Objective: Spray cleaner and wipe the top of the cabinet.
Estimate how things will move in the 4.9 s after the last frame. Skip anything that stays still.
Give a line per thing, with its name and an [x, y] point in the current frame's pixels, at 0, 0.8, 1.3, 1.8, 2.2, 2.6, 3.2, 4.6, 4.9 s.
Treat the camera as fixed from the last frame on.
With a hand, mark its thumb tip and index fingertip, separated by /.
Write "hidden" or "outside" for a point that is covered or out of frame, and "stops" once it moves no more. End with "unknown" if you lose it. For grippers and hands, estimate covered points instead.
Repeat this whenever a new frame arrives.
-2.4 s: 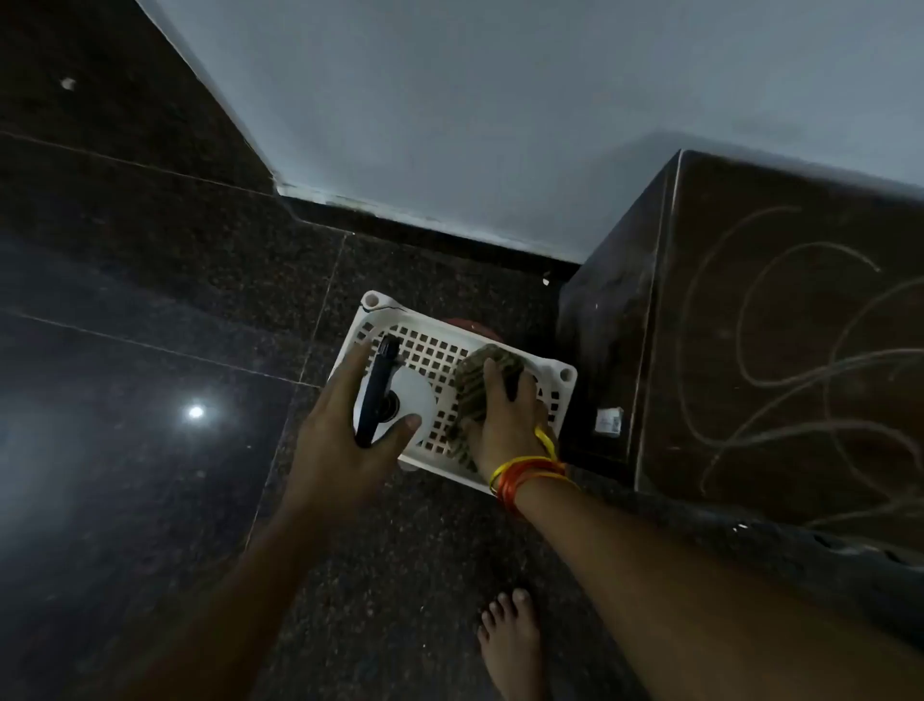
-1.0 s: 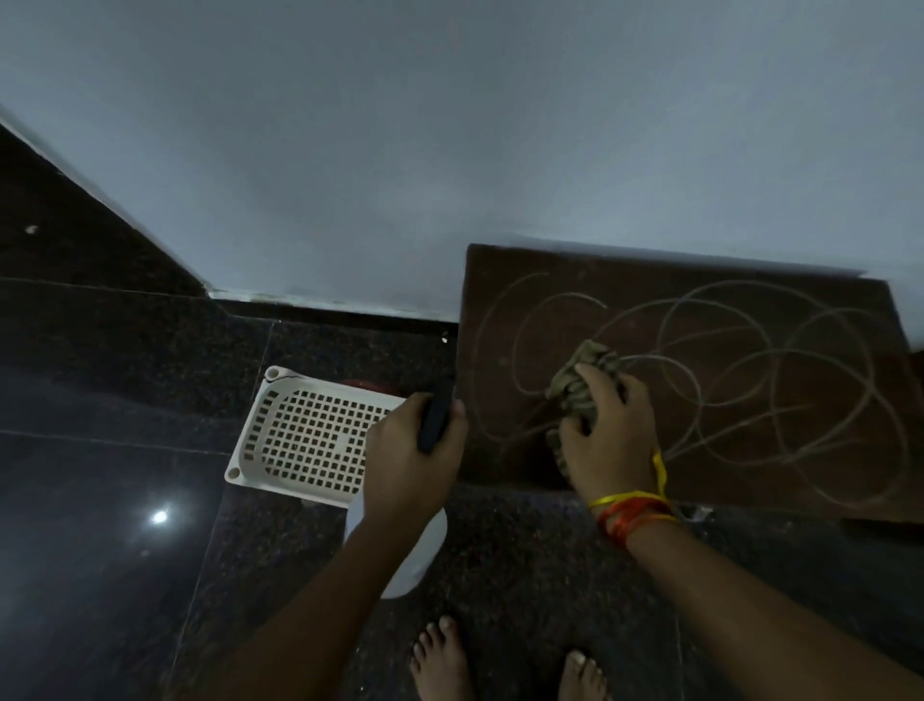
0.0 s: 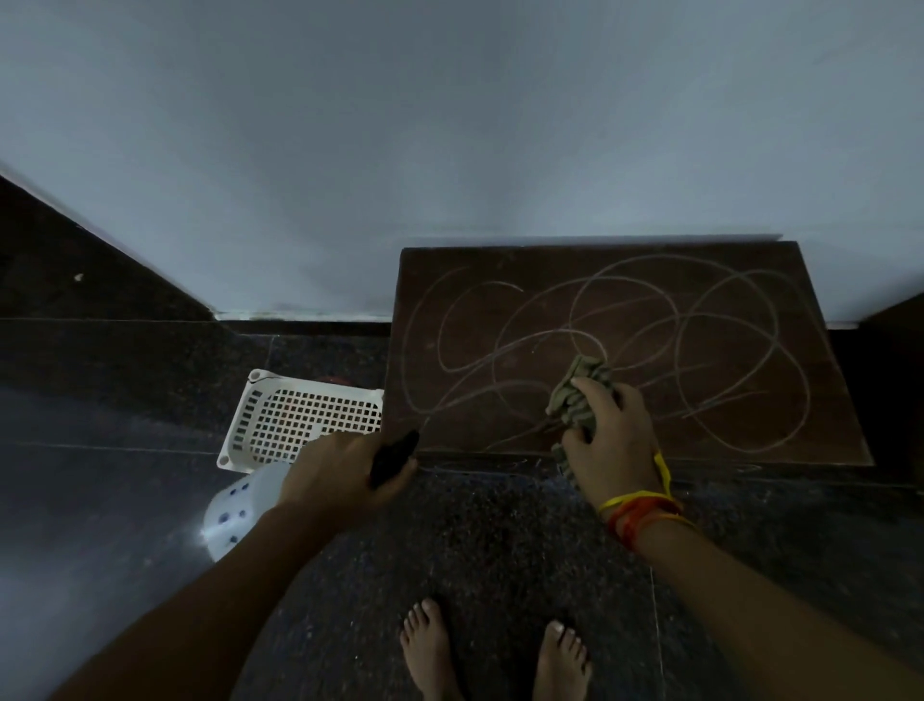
white spray bottle with black trigger head: [274, 494] [387, 414] [383, 468] [257, 509] [303, 508] [271, 557] [324, 465] [310, 418] [309, 417]
olive green striped cloth: [577, 396] [658, 386] [677, 400] [561, 375] [502, 374] [487, 381] [451, 372] [410, 384] [407, 336]
left hand: [411, 457]/[380, 473] [533, 333]/[484, 372] [530, 457]/[491, 459] [384, 422]/[356, 458] [363, 385]/[351, 434] [375, 464]/[358, 500] [335, 375]/[353, 407] [310, 323]/[329, 358] [305, 323]/[329, 357]
right hand: [576, 425]/[580, 379] [658, 415]/[663, 366] [674, 429]/[681, 383] [556, 404]/[559, 358] [501, 401]/[501, 356] [485, 406]/[488, 362] [432, 410]/[455, 370] [394, 433]/[406, 387] [395, 374]/[409, 333]

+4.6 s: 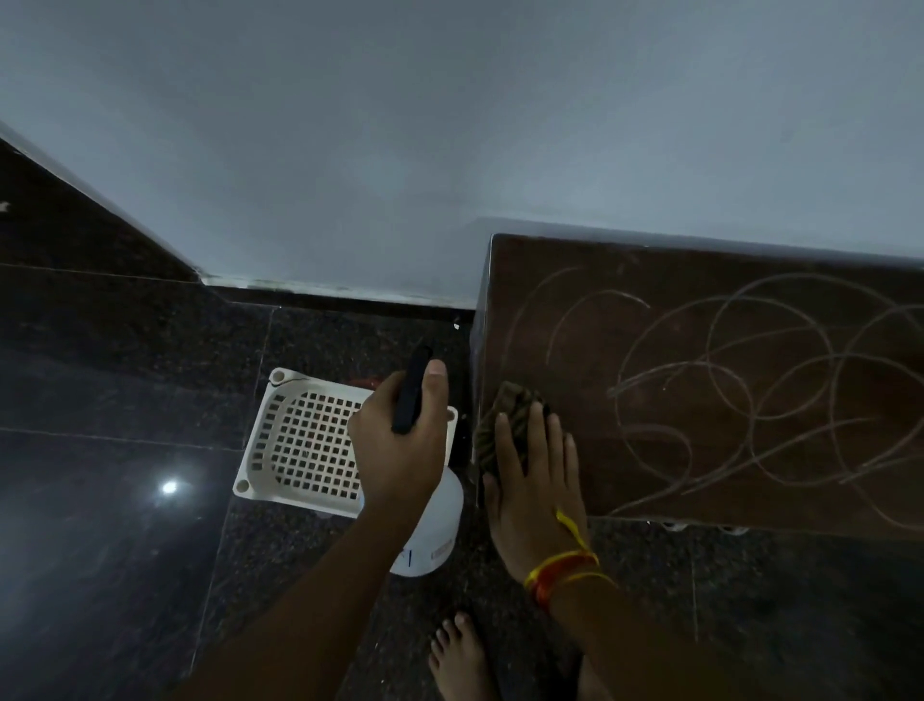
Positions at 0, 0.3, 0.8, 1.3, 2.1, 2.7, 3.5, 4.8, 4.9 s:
white spray bottle with black trigger head: [430, 499] [427, 495] [428, 459] [428, 453] [440, 426] [451, 392] [472, 377] [504, 391] [508, 395]
olive green striped cloth: [511, 419] [510, 358] [510, 351] [509, 359] [514, 315] [505, 298] [504, 261] [601, 264] [609, 249]
left hand: [431, 362]/[440, 402] [424, 361]/[437, 399] [423, 328]/[430, 374] [425, 322]/[434, 364] [437, 291]/[444, 334] [441, 260]/[451, 303] [465, 249]/[469, 292] [495, 258]/[496, 305] [503, 260]/[497, 310]
right hand: [492, 483]/[506, 423] [493, 406]/[510, 353] [494, 395]/[509, 343] [489, 409]/[507, 359] [494, 355]/[513, 310] [491, 340]/[506, 293] [490, 298]/[503, 253] [597, 292]/[610, 251] [601, 276]/[618, 235]

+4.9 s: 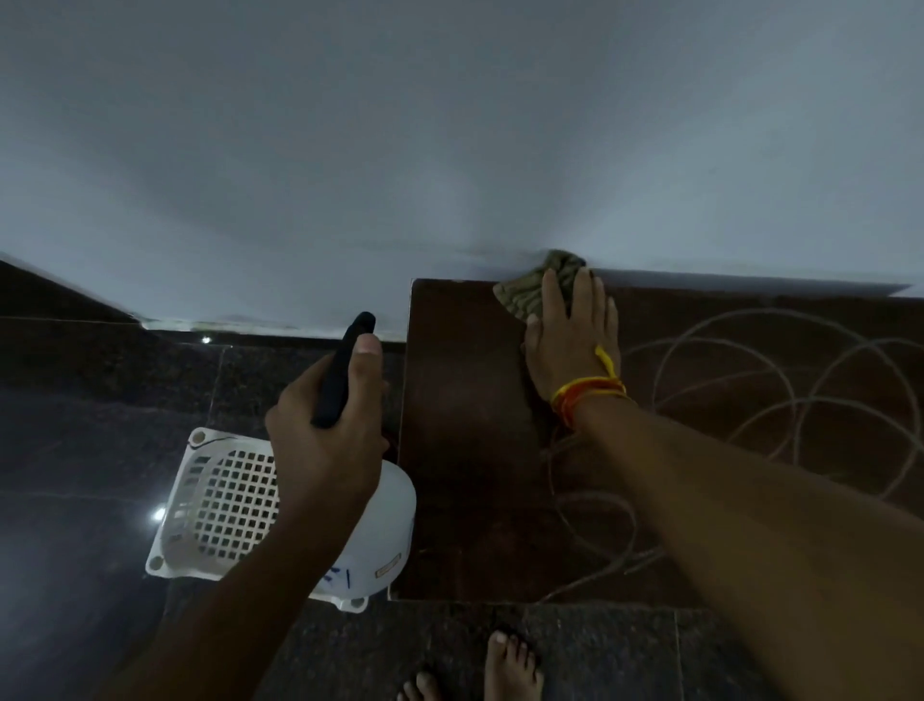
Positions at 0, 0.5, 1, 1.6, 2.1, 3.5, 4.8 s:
white spray bottle with black trigger head: [378, 500] [370, 523] [395, 555] [373, 659] outside outside [648, 584]
olive green striped cloth: [543, 290] [544, 294] [541, 346] [534, 459] [456, 501] [577, 514] [603, 412]
left hand: [362, 343]/[381, 388] [347, 361]/[371, 407] [373, 379]/[402, 427] [350, 461]/[384, 508] [307, 526]/[346, 570] [518, 512]/[523, 551] [614, 385]/[631, 429]
right hand: [535, 321]/[552, 275] [540, 329]/[556, 282] [538, 388]/[550, 341] [533, 503]/[546, 448] [450, 551]/[467, 490] [581, 555]/[592, 493] [604, 455]/[616, 396]

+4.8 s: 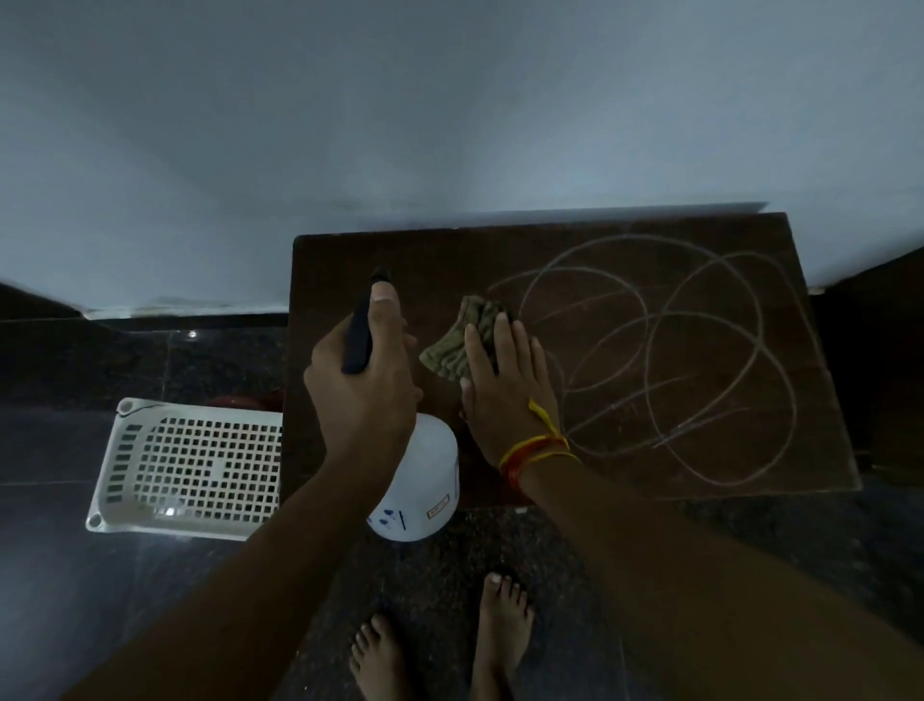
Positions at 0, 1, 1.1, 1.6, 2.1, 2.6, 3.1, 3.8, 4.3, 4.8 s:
white spray bottle with black trigger head: [422, 451] [432, 385] [430, 386] [425, 394] [438, 445] [408, 529] [412, 638] [532, 610] [560, 558] [554, 486]
olive green striped cloth: [466, 340] [466, 246] [468, 240] [474, 240] [472, 285] [480, 376] [482, 423] [533, 430] [535, 374] [527, 299]
left hand: [373, 285]/[413, 328] [388, 235]/[422, 274] [384, 237]/[416, 275] [381, 241]/[416, 282] [403, 294]/[433, 327] [367, 360]/[403, 395] [366, 454]/[410, 482] [483, 423]/[517, 460] [508, 386]/[537, 426] [509, 323]/[535, 364]
right hand: [470, 378]/[478, 324] [465, 280]/[476, 232] [465, 275]/[476, 228] [470, 276]/[481, 229] [475, 326]/[484, 278] [480, 413]/[490, 360] [484, 458]/[492, 404] [530, 470]/[541, 411] [534, 412]/[544, 358] [529, 338]/[538, 289]

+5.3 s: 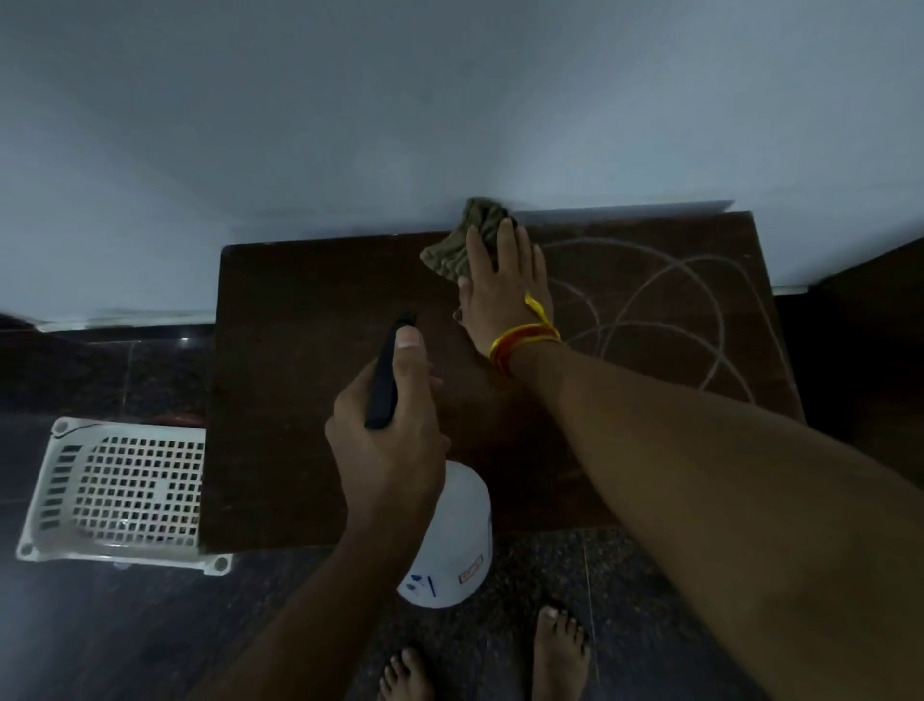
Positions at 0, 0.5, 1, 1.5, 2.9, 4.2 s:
white spray bottle with black trigger head: [450, 506] [467, 515] [482, 564] [485, 680] outside [504, 527]
olive green striped cloth: [466, 243] [472, 250] [475, 343] [481, 429] [714, 461] [803, 459]
left hand: [401, 337]/[441, 371] [402, 334]/[445, 378] [406, 380]/[446, 419] [426, 483]/[460, 504] [692, 541]/[643, 614] [755, 502]/[644, 450]
right hand: [468, 276]/[479, 225] [471, 286]/[482, 233] [481, 385]/[485, 329] [476, 469]/[479, 412] [727, 514]/[729, 445] [820, 500]/[827, 432]

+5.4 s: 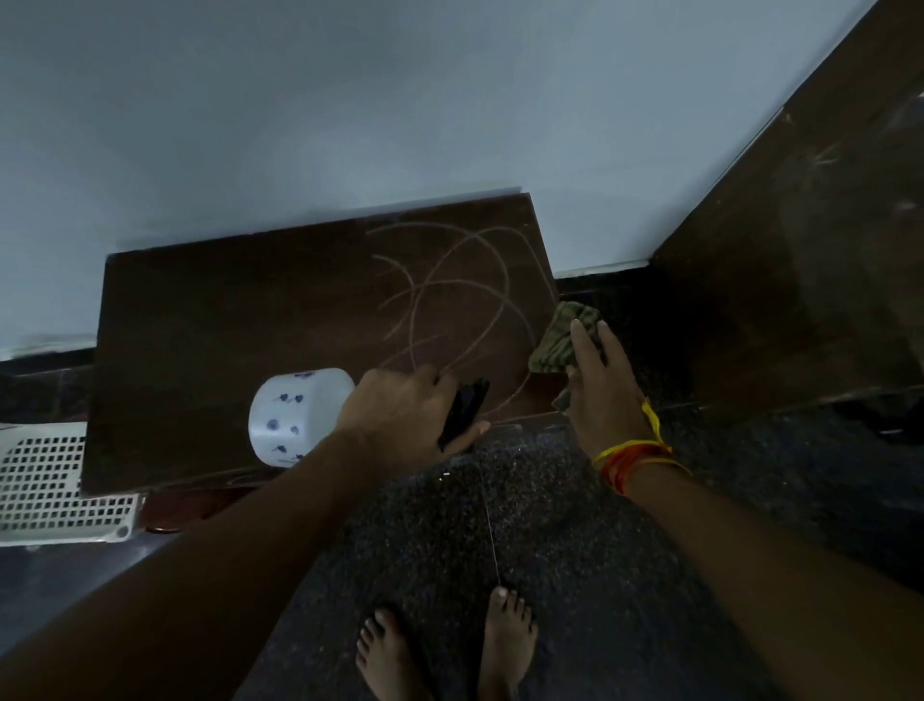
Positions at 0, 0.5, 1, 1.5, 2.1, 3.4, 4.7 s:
white spray bottle with black trigger head: [325, 413] [336, 448] [362, 416] [375, 428] [416, 486] [443, 439] [309, 441]
olive green striped cloth: [564, 340] [564, 345] [601, 342] [618, 356] [606, 355] [568, 318] [399, 364]
left hand: [475, 419]/[430, 401] [489, 456]/[448, 438] [534, 388]/[481, 372] [538, 385]/[490, 392] [451, 331]/[442, 383] [477, 289]/[465, 351] [305, 313]/[320, 361]
right hand: [575, 366]/[579, 319] [572, 370]/[578, 324] [611, 370]/[618, 323] [629, 382]/[637, 334] [617, 381]/[623, 334] [577, 343]/[583, 298] [390, 409]/[401, 361]

